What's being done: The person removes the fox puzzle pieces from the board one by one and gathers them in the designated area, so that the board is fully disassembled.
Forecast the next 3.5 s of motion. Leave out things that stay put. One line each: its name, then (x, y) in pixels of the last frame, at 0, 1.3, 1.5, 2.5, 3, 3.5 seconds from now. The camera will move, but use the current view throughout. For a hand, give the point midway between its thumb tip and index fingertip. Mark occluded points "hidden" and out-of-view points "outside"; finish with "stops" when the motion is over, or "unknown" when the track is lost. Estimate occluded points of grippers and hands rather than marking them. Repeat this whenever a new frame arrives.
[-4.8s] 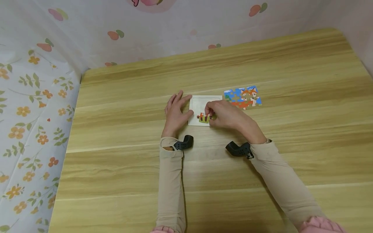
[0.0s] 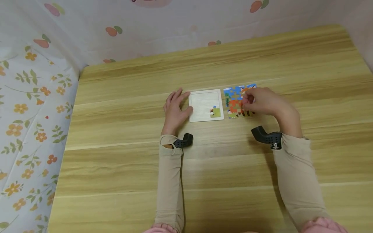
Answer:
green corner puzzle piece: (216, 113) (216, 112) (216, 112) (215, 113) (215, 112) (224, 103)
right hand: (247, 106) (218, 112) (218, 113) (218, 113) (219, 112) (227, 103)

